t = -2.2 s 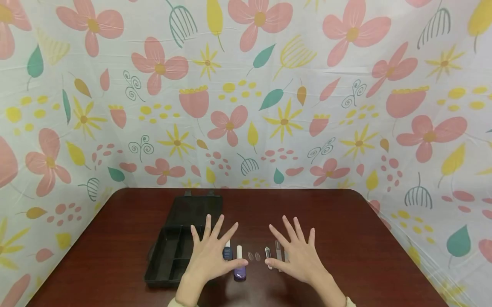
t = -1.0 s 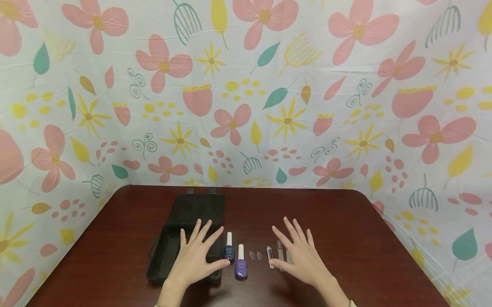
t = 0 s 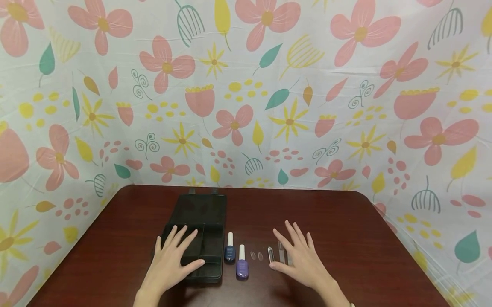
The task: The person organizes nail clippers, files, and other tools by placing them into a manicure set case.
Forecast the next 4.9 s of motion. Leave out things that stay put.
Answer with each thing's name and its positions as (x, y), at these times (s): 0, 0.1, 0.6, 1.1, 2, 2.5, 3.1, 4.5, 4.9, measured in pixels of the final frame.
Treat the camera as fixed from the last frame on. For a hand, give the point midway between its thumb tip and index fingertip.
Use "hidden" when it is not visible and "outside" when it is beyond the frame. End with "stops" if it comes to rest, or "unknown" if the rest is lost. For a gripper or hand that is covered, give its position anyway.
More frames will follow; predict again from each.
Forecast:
left hand: (208, 245) (205, 246) (187, 247) (175, 254) (167, 264) stops

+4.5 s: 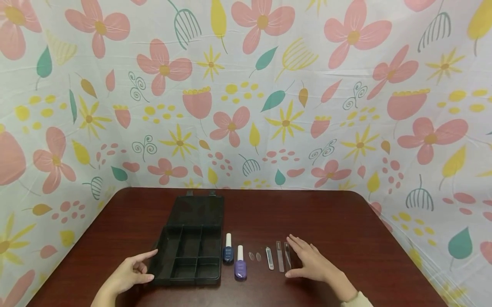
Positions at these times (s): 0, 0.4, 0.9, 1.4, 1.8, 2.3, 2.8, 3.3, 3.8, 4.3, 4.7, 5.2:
clear glass nail file: (288, 256) (288, 256) (288, 256) (288, 256) (290, 254) (290, 254) (290, 252) (289, 248) (281, 245) (270, 243) (260, 242) (250, 237)
right hand: (293, 255) (294, 255) (292, 255) (292, 255) (293, 253) (295, 251) (297, 245) (298, 239) (291, 236) (280, 234) (272, 231) (261, 227)

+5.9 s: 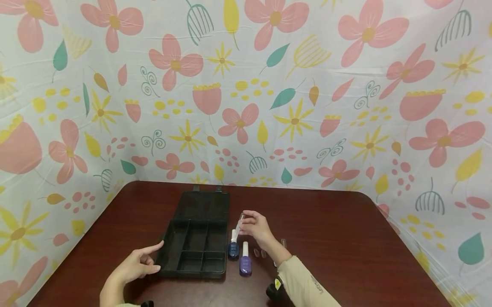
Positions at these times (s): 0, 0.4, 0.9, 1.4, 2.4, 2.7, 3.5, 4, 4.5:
clear glass nail file: (238, 228) (230, 226) (214, 224) (203, 227) (192, 237) stops
right hand: (249, 219) (242, 217) (225, 215) (214, 218) (201, 229) (201, 229) (203, 230) (208, 230) (214, 230)

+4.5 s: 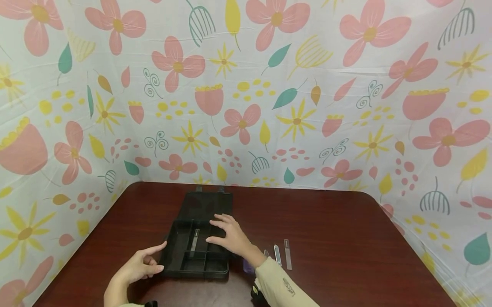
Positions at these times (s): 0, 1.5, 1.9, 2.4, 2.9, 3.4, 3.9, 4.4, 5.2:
right hand: (216, 231) (245, 234) (254, 234) (272, 236) (285, 244) (293, 251) (295, 251) (294, 252) (299, 244)

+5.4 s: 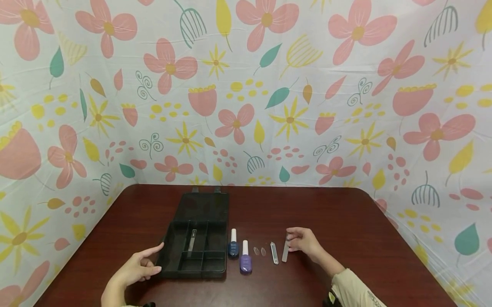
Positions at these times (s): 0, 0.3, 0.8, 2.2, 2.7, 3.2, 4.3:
clear glass nail file: (286, 247) (283, 246) (274, 240) (233, 225) (220, 224) (206, 227) (200, 238)
right hand: (295, 238) (293, 234) (285, 230) (247, 215) (233, 216) (220, 217) (209, 229)

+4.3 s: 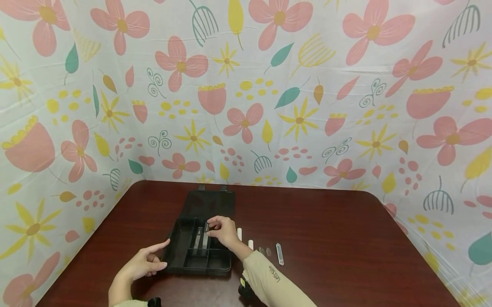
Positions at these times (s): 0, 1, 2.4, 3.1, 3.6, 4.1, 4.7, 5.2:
right hand: (215, 227) (222, 223) (258, 225) (271, 237) (281, 245) (283, 252) stops

